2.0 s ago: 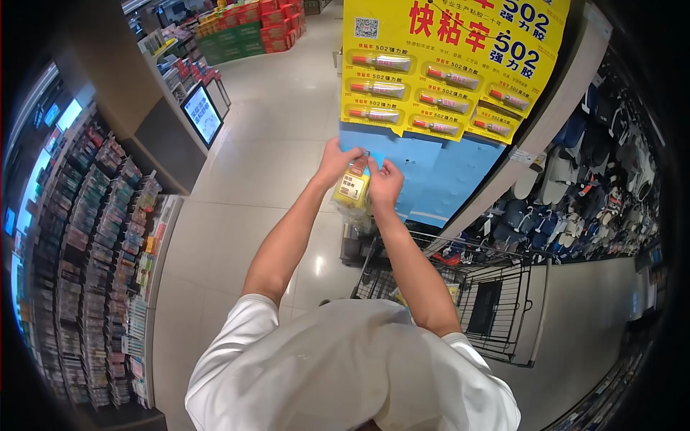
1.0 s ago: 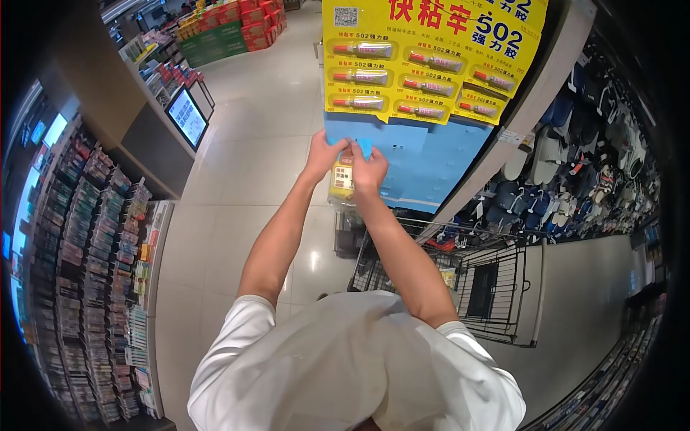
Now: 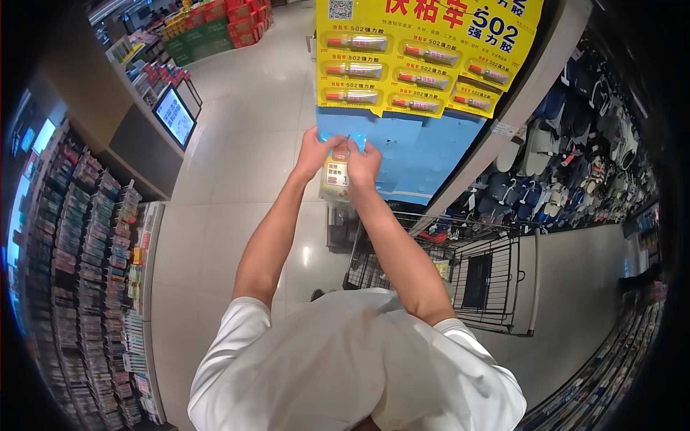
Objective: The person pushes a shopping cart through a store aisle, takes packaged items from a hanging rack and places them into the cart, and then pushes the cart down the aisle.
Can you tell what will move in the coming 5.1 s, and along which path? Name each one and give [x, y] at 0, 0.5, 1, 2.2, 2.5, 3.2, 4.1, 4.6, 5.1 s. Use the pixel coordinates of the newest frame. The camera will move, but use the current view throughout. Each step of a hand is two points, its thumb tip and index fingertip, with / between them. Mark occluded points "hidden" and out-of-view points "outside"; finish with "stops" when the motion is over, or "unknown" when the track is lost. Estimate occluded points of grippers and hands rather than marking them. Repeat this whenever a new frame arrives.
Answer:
right hand: [351, 141]/[350, 142] [346, 144]/[343, 144] [345, 147]/[347, 146] [345, 142]/[344, 146] [346, 143]/[345, 145] [349, 143]/[345, 144] [335, 144]/[337, 144] [341, 141]/[339, 141] [341, 144]/[341, 144]

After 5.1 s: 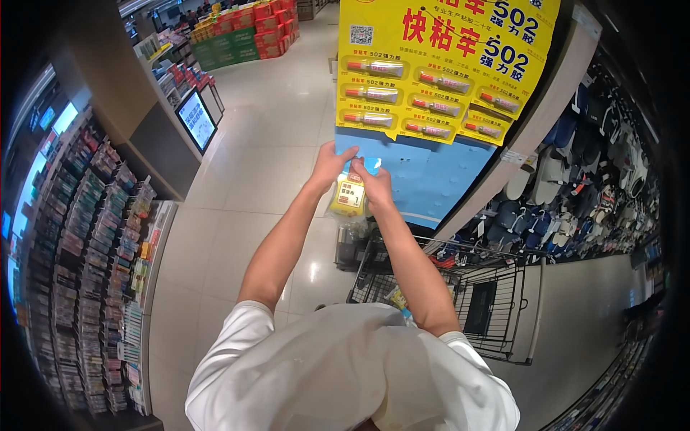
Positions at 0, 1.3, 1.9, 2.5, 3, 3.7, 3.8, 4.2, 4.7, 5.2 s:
yellow and blue packet: [349, 193] [349, 189] [349, 186] [346, 185] [345, 190] [404, 288] [406, 295] [411, 298] [422, 280] [423, 282]
left hand: [358, 149]/[357, 146] [356, 148]/[357, 143] [353, 147]/[355, 145] [352, 142]/[358, 142] [352, 141]/[357, 144] [360, 156]/[356, 150] [360, 154]/[356, 149] [356, 163]/[351, 165] [357, 175]/[352, 171] [359, 174]/[355, 170]
right hand: [356, 163]/[356, 163] [363, 158]/[363, 161] [364, 157]/[361, 159] [362, 159]/[357, 158] [358, 165]/[351, 162] [418, 277]/[418, 278] [424, 288]/[424, 290] [425, 307]/[428, 307] [412, 280]/[413, 279] [370, 193]/[378, 190]

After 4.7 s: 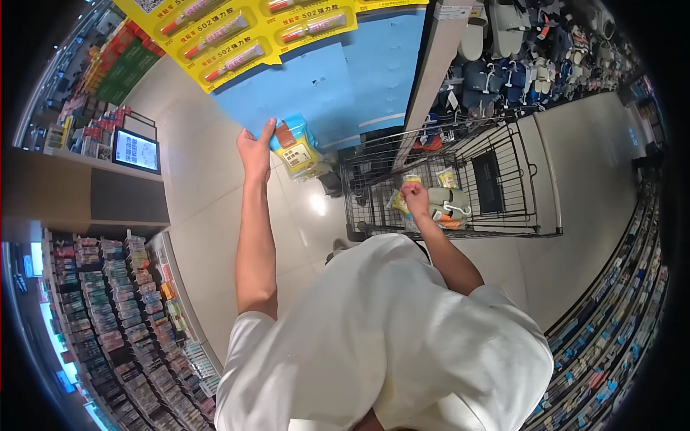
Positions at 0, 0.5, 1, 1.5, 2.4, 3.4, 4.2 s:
yellow and blue packet: [295, 151] [295, 151] [288, 169] [278, 166] [269, 179] [295, 189] [408, 206]
right hand: [403, 187]/[403, 186] [298, 131]/[306, 121] [287, 126]/[290, 129] [284, 131]/[288, 129] [284, 129]/[286, 127] [308, 152]/[311, 150] [423, 212]/[424, 219]

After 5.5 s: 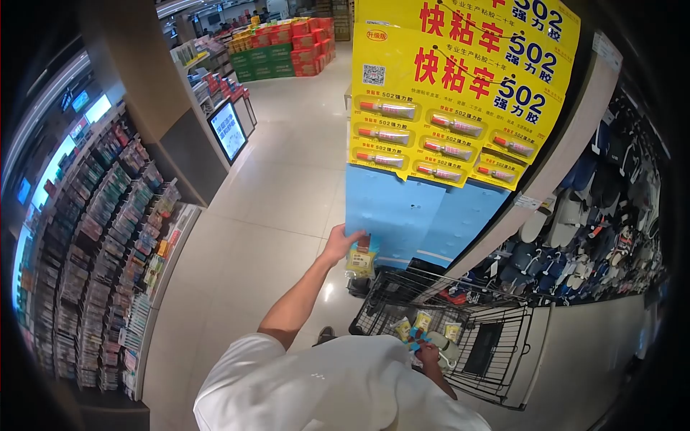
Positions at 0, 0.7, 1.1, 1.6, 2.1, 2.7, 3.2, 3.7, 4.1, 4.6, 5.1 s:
yellow and blue packet: [361, 259] [361, 259] [361, 259] [361, 259] [355, 270] [357, 270] [355, 269] [344, 271] [344, 271] [349, 273] [372, 300]
right hand: [421, 342]/[422, 344] [427, 328]/[427, 331] [397, 276]/[402, 270] [372, 256]/[379, 249] [372, 250]/[372, 249] [370, 246]/[368, 248] [370, 245]/[368, 243] [364, 248]/[365, 246] [363, 246]/[362, 245] [365, 248]/[363, 246] [386, 283]/[386, 285]

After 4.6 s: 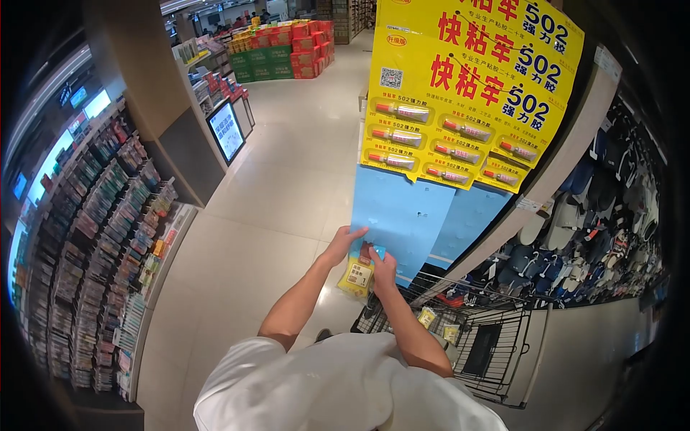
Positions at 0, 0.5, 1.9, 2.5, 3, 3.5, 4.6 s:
yellow and blue packet: [358, 273] [377, 300] [412, 303] stops
yellow and blue packet: hidden [367, 272] [367, 272] [367, 272] [363, 282] [355, 282] [354, 280]
left hand: [365, 229]/[369, 234] [369, 237]/[370, 234] [369, 238]/[370, 240] [371, 249]/[370, 248] stops
right hand: [371, 249]/[368, 247] [389, 284]/[389, 286] [427, 345]/[430, 344] [382, 273]/[388, 268] [373, 262]/[375, 267] [369, 264]/[368, 265] [363, 262]/[365, 257]

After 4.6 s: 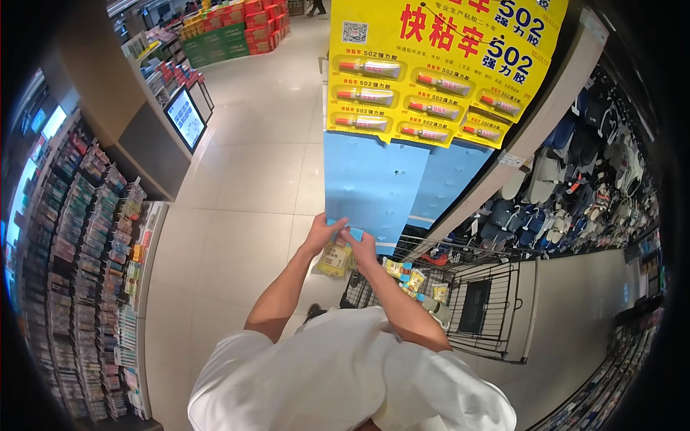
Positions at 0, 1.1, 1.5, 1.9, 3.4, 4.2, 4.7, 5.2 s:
yellow and blue packet: [336, 255] [403, 299] [412, 290] [412, 290] hidden hidden hidden hidden
yellow and blue packet: hidden [348, 253] [348, 253] [344, 264] [380, 295] [399, 296] hidden hidden
left hand: [345, 220]/[345, 220] [343, 223]/[343, 225] [346, 233]/[345, 235] [345, 234]/[344, 237] [340, 236]/[341, 233] [332, 255]/[326, 250] [346, 323]/[337, 320] [357, 318]/[350, 313]
right hand: [343, 234]/[343, 228] [420, 300]/[423, 301] [376, 263]/[378, 261] [353, 252]/[356, 249] [399, 286]/[399, 287] [432, 330]/[436, 333] stops

